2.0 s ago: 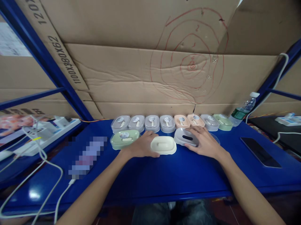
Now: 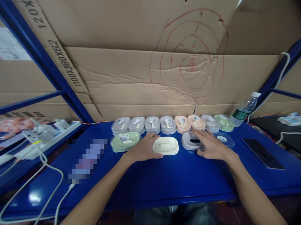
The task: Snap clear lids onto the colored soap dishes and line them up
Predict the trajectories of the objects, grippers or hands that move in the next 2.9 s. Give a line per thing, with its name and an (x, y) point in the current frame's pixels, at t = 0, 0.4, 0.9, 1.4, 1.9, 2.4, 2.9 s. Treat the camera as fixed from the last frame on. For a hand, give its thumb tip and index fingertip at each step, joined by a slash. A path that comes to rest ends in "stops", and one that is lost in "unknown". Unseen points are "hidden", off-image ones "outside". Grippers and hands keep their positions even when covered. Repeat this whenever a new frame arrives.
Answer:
green slotted soap dish insert: (126, 142) (126, 142) (126, 142) (126, 142) (126, 142) (130, 142) (132, 150)
clear lid with round sticker: (125, 138) (125, 138) (125, 138) (125, 138) (125, 138) (128, 137) (130, 145)
left hand: (163, 157)/(164, 139) (164, 156)/(165, 137) (166, 156)/(166, 135) (169, 155)/(168, 137) (166, 152)/(165, 133) (131, 147)/(131, 130) (132, 159)/(132, 138)
right hand: (200, 150)/(189, 133) (201, 149)/(190, 131) (197, 150)/(186, 133) (193, 151)/(185, 132) (189, 152)/(184, 133) (188, 150)/(183, 132) (186, 150)/(182, 133)

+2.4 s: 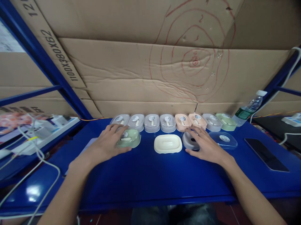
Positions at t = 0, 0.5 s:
green slotted soap dish insert: (128, 140) (131, 148)
clear lid with round sticker: (126, 135) (129, 143)
left hand: (130, 145)/(130, 128) (130, 157)/(130, 136)

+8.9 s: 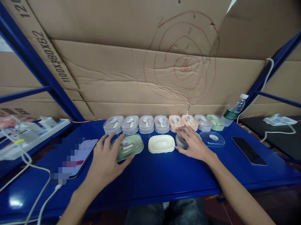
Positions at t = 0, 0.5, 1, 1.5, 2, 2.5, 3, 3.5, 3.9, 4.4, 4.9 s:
gray slotted soap dish insert: (183, 141) (184, 141) (185, 141) (190, 139) stops
green slotted soap dish insert: (129, 148) (130, 148) (131, 141) (161, 150) (159, 149) (144, 133) (141, 132) (133, 141) (134, 142) (131, 144) (131, 145)
clear lid with round sticker: (127, 143) (128, 143) (128, 137) (160, 146) (166, 142) (215, 135) (215, 137) (219, 135) (217, 137) (174, 160) (147, 151)
left hand: (131, 152)/(126, 135) (129, 156)/(129, 136) (129, 150)/(130, 131) (158, 162)/(164, 132) (158, 162)/(156, 127) (145, 141)/(143, 124) (143, 138)/(140, 123) (134, 147)/(131, 132) (135, 148)/(134, 132) (131, 153)/(131, 136) (131, 156)/(130, 137)
right hand: (176, 147)/(174, 132) (180, 147)/(177, 136) (179, 145)/(175, 132) (164, 167)/(165, 133) (168, 160)/(166, 134) (218, 140)/(218, 124) (218, 144)/(216, 130) (224, 142)/(222, 128) (222, 143)/(219, 129) (181, 174)/(175, 145) (151, 166)/(147, 141)

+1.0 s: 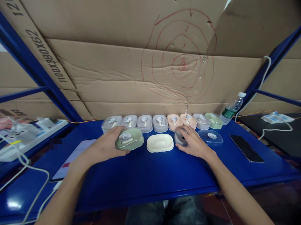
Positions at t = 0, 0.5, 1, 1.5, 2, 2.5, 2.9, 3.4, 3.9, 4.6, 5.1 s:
green slotted soap dish insert: (130, 141) (159, 149) (158, 148) (142, 133) (140, 132) (131, 140) (132, 141) (129, 144) stops
clear lid with round sticker: (127, 136) (159, 145) (164, 141) (213, 133) (214, 135) (217, 133) (215, 135) (172, 158) (145, 151) (151, 142) (151, 143)
left hand: (128, 149)/(129, 131) (157, 161)/(162, 132) (156, 161)/(154, 126) (144, 141)/(141, 123) (142, 137)/(139, 123) (132, 146)/(130, 131) (134, 147)/(132, 132) (130, 153)/(129, 136) (130, 156)/(128, 136) (130, 155)/(127, 137) (130, 158)/(128, 140)
right hand: (177, 144)/(174, 131) (163, 166)/(163, 132) (166, 159)/(165, 133) (216, 139)/(216, 123) (217, 142)/(214, 128) (222, 140)/(220, 126) (220, 142)/(217, 128) (179, 172)/(173, 144) (150, 165)/(146, 141) (153, 155)/(153, 133) (152, 157)/(152, 134)

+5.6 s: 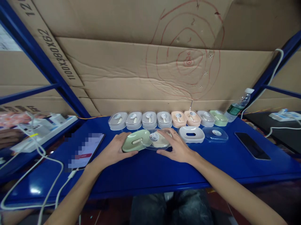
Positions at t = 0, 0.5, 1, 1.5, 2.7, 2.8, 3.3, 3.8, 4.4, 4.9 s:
green slotted soap dish insert: (136, 141) (135, 141) (134, 140) (134, 141) (128, 133) (128, 133) (136, 143) (137, 145) (139, 145) (136, 147)
clear lid with round sticker: (155, 139) (155, 139) (155, 139) (157, 136) (160, 130) (164, 126) (161, 129) (158, 132) (157, 135) (150, 142)
left hand: (138, 151)/(136, 136) (135, 151)/(133, 135) (134, 149)/(132, 134) (134, 151)/(131, 135) (130, 142)/(123, 128) (129, 142)/(123, 127) (135, 153)/(134, 136) (136, 154)/(137, 137) (138, 155)/(139, 140) (135, 158)/(136, 138)
right hand: (157, 152)/(156, 131) (157, 153)/(156, 131) (157, 152)/(157, 130) (158, 148)/(158, 128) (162, 141)/(164, 123) (165, 138)/(168, 120) (162, 141)/(165, 122) (159, 144)/(161, 125) (158, 146)/(159, 128) (154, 156)/(152, 133)

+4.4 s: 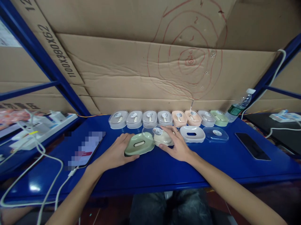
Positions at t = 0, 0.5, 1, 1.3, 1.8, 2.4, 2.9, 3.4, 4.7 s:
green slotted soap dish insert: (139, 144) (136, 146) (146, 149) (147, 148) (150, 149) (150, 149) (156, 144) (158, 144) (159, 144)
clear lid with round sticker: (158, 134) (151, 141) (147, 146) (148, 145) (150, 147) (150, 148) (156, 141) (158, 141) (160, 141)
left hand: (138, 154)/(139, 139) (135, 157)/(136, 137) (147, 164)/(142, 135) (144, 145)/(145, 136) (147, 147)/(147, 134) (148, 145)/(148, 136) (154, 135)/(154, 132) (156, 132)/(157, 131) (157, 134)/(160, 133)
right hand: (159, 145)/(159, 127) (155, 155)/(153, 132) (152, 165)/(148, 136) (153, 162)/(149, 136) (159, 161)/(149, 140) (159, 161)/(148, 142) (162, 138)/(160, 128) (163, 137)/(160, 130) (167, 135)/(161, 130)

